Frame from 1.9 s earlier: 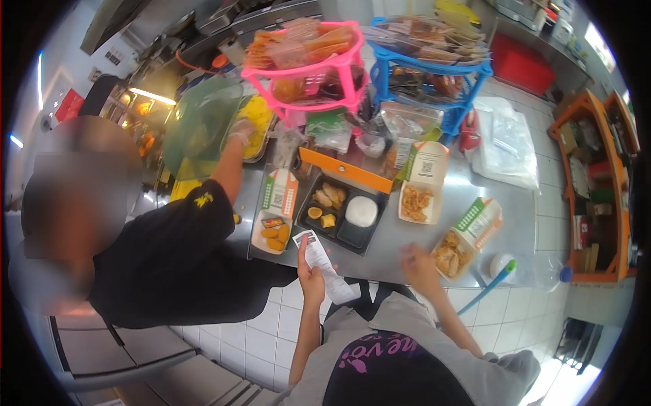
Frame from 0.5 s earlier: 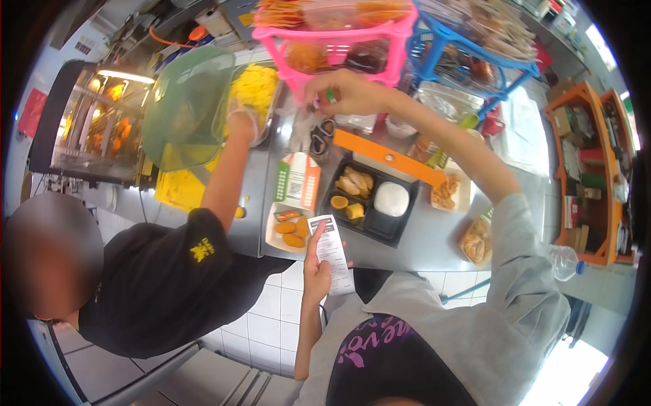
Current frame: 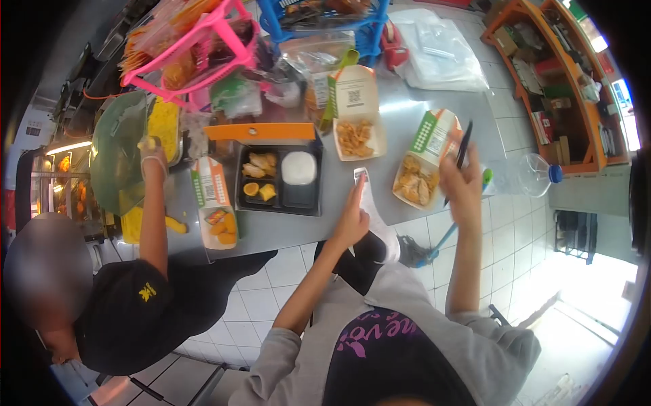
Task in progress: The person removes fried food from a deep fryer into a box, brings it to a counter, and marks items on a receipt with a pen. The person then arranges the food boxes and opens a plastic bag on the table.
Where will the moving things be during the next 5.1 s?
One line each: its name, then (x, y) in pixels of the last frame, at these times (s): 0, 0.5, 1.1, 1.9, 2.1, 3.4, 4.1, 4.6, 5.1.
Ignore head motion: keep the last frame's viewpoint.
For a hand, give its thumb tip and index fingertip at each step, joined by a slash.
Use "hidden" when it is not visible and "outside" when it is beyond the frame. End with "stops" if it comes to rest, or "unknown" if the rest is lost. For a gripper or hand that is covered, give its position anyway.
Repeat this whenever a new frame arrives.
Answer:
white paper receipt: (370, 208) (367, 201) (365, 200) (364, 197) (363, 197) (362, 211) (367, 197) stops
black pen: (461, 155) (414, 210) (400, 208) (403, 214) (410, 208) hidden (432, 133) (459, 173) (429, 197)
paper box of fried chicken pieces: (424, 165) (428, 160) (437, 155) stops
dark sauce packet: hidden hidden hidden hidden hidden hidden (418, 147) (429, 167) (429, 167)
left hand: (361, 210)/(362, 171) (366, 215)/(362, 186) (369, 230)/(361, 187) unknown
right hand: (453, 150)/(454, 134) (412, 199)/(399, 196) (375, 207)/(378, 204) (380, 209)/(382, 206) (385, 203)/(384, 202) (207, 67)/(200, 54) (433, 140)/(441, 126) (449, 166)/(449, 167) (457, 173)/(455, 163)

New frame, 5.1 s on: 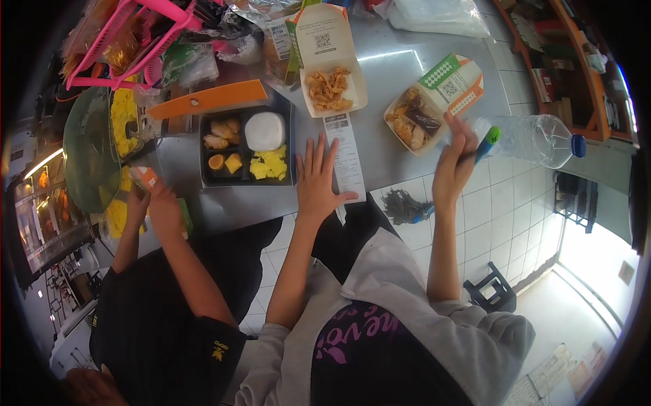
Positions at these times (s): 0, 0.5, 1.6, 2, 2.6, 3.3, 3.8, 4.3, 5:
black pen: (422, 158) (389, 182) (386, 185) (389, 187) (389, 191) (444, 141) (336, 6) outside hidden
right hand: (458, 131)/(455, 118) (363, 166)/(365, 161) (360, 174)/(362, 167) (362, 176)/(364, 170) (364, 178)/(366, 172) (421, 113)/(406, 102) (338, 4)/(323, 5) outside outside

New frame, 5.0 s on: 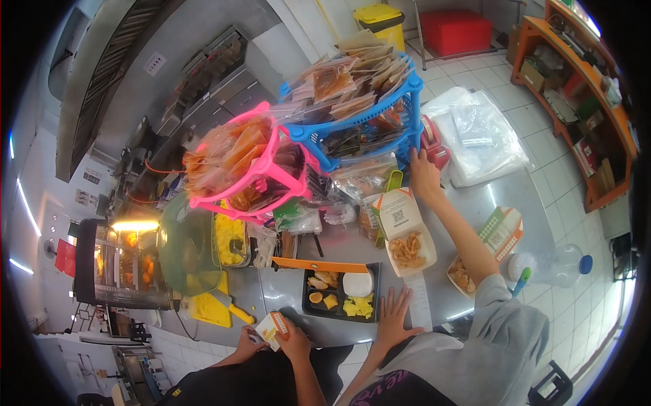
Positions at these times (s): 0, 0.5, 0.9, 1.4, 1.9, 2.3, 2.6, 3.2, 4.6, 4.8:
black pen: hidden hidden hidden (416, 153) hidden hidden hidden hidden (428, 328) (458, 321)
right hand: (415, 164)/(412, 147) (392, 154)/(390, 149) (390, 146)/(389, 146) (413, 157)/(416, 146) (344, 144)/(338, 134) (332, 107)/(329, 100) (340, 108)/(344, 100) (342, 136)/(341, 135) (422, 315)/(416, 305) (460, 308)/(450, 309)

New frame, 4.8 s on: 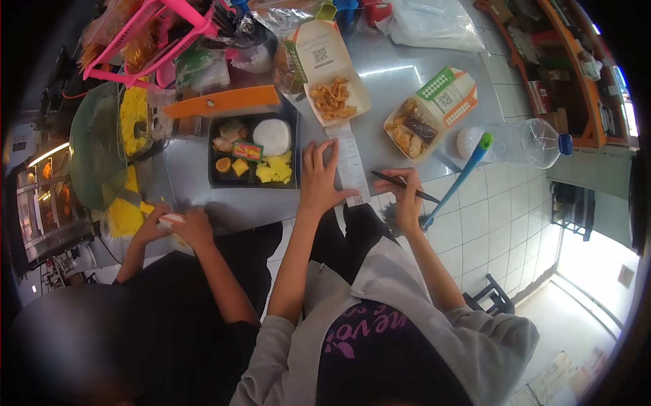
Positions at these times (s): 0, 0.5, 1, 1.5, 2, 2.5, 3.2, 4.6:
white paper receipt: (350, 162) (348, 164) (342, 162) (341, 161) (343, 166) (345, 171) (385, 186) (548, 132)
black pen: (405, 187) (395, 180) (393, 181) (389, 182) (392, 184) (400, 70) (378, 69) (378, 69)
paper box of fried chicken pieces: (427, 118) (427, 118) (427, 118) (427, 118) (427, 118) (427, 118) (433, 118) (407, 148)
right hand: (406, 170)/(391, 172) (368, 176)/(368, 170) (368, 178)/(367, 171) (364, 178)/(363, 171) (366, 180)/(363, 174) (386, 79)/(402, 56) (439, 125)/(464, 109) (420, 172)/(426, 145)

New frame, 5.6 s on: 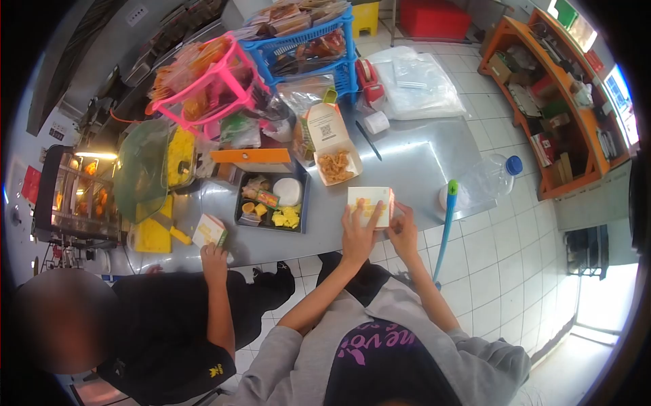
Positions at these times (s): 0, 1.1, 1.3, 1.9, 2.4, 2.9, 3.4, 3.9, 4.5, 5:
white paper receipt: (376, 123) (368, 99) (377, 68) (442, 51) (396, 69) (370, 82) (365, 71) (362, 75) (374, 74) (367, 88)
paper box of fried chicken pieces: (370, 207) (359, 208) (358, 207) (357, 210) (357, 213) (357, 217) stops
right hand: (387, 223)/(397, 201) (379, 119)/(388, 105) (386, 116)/(390, 97) (405, 117)/(410, 89) (393, 113)/(395, 85) (382, 103)/(383, 80) (378, 97)/(381, 69) (375, 91)/(376, 62) (383, 83)/(385, 53) (374, 84)/(374, 57)

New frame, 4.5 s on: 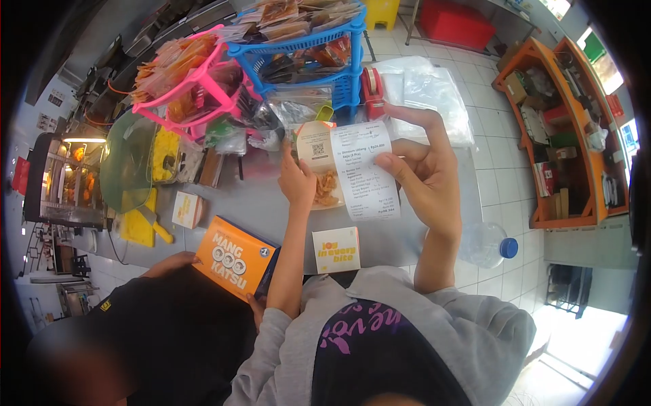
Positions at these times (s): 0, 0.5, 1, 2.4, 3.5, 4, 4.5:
white paper receipt: (365, 171) (358, 164) (364, 133) (340, 136) stops
paper box of fried chicken pieces: (337, 250) (337, 250) (337, 250) (337, 250) (337, 257) (331, 221) (319, 199)
paper box of crispy fried bits: (319, 171) (317, 182) (317, 193) (327, 190) (328, 188) (305, 200) (321, 225)
left hand: (306, 157)/(289, 140) (298, 173)/(287, 158) (291, 179)/(283, 164) (325, 212)/(311, 179) (336, 206)/(334, 183) (310, 222)/(306, 200) (295, 182)/(286, 163)
right hand: (380, 153)/(394, 106) (370, 145)/(379, 103) (363, 150)/(369, 122) (352, 204)/(360, 180) (346, 250)/(357, 213) (337, 251)/(332, 216) (400, 98)/(411, 84)

